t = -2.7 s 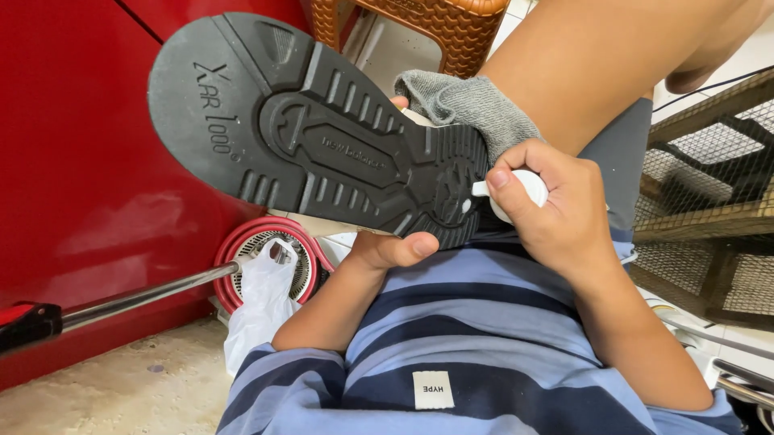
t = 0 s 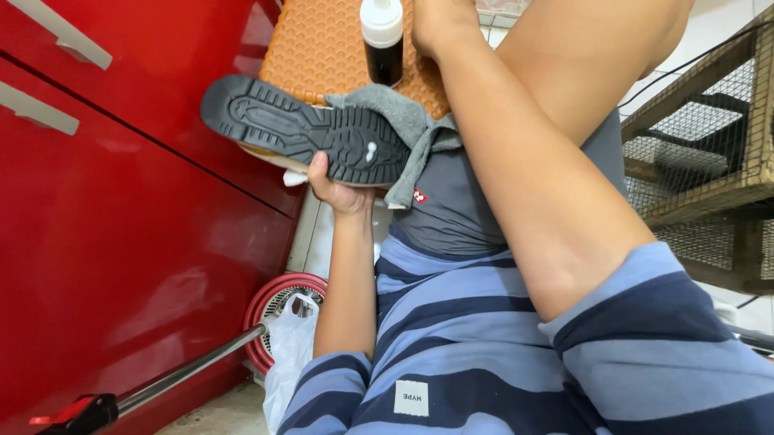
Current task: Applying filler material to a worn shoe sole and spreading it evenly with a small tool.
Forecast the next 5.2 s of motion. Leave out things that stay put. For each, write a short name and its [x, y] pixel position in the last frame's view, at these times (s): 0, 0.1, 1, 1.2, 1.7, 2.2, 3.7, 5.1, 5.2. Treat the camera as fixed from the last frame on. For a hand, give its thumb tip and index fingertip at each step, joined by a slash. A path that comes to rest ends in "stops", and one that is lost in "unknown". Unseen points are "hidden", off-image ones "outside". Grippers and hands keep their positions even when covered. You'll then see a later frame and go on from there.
sneaker with black sole: [308, 135] [304, 148] [289, 218] [326, 218] [395, 171] [398, 186] [402, 166] stops
thin metal spatula tool: hidden [405, 11] [502, 24] [553, 130] [637, 190] [596, 221] [574, 222] [561, 226] [559, 226]
left hand: [317, 157]/[330, 119] [315, 172]/[331, 135] [331, 245]/[346, 209] [366, 239]/[378, 200] [475, 241]/[482, 193] [478, 259]/[485, 199] [463, 243]/[476, 201] stops

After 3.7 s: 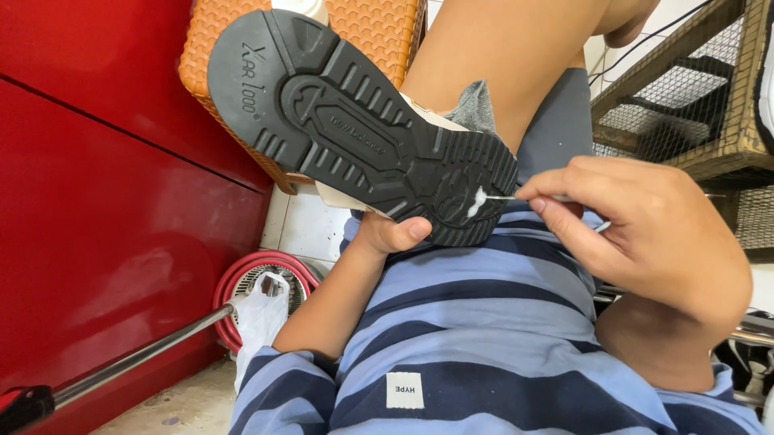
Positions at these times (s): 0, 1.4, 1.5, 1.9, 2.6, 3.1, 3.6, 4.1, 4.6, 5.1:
thin metal spatula tool: [544, 198] [529, 203] [527, 203] [529, 201] [529, 201] [526, 209] [531, 207] [531, 205] [532, 202] [536, 199]
left hand: [429, 221]/[445, 175] [425, 216]/[442, 171] [426, 216]/[447, 173] [424, 212]/[442, 164] [423, 212]/[435, 165] [424, 210]/[431, 165] [424, 211]/[435, 158] [423, 211]/[436, 160] [424, 211]/[428, 163] [427, 209]/[437, 164]
right hand: [543, 198]/[525, 196] [533, 200]/[516, 201] [531, 200]/[514, 201] [531, 201]/[516, 203] [533, 202]/[516, 202] [529, 207]/[513, 208] [530, 207]/[514, 211] [532, 208]/[516, 208] stops

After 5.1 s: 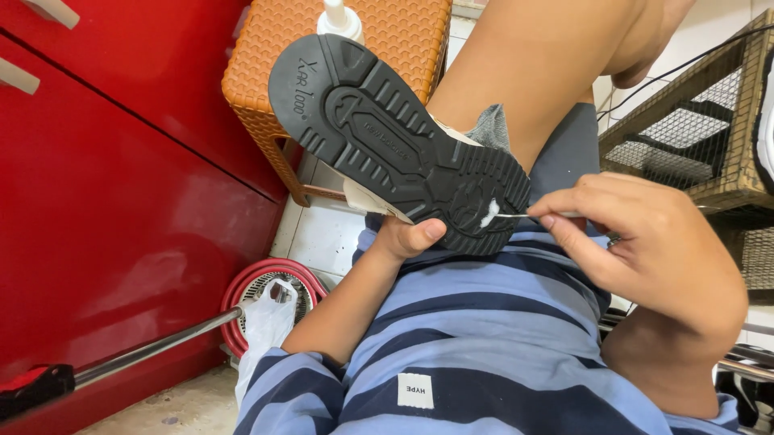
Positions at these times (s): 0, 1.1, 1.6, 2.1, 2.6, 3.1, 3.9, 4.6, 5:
thin metal spatula tool: [549, 215] [551, 204] [550, 203] [556, 200] [555, 201] [552, 198] [551, 199] [552, 197] [551, 206]
right hand: [548, 218]/[532, 219] [546, 206]/[533, 208] [544, 204]/[531, 206] [552, 198]/[540, 200] [550, 199]/[536, 202] [547, 200]/[534, 202] [546, 197]/[535, 201] [547, 198]/[535, 201] [544, 205]/[531, 209]

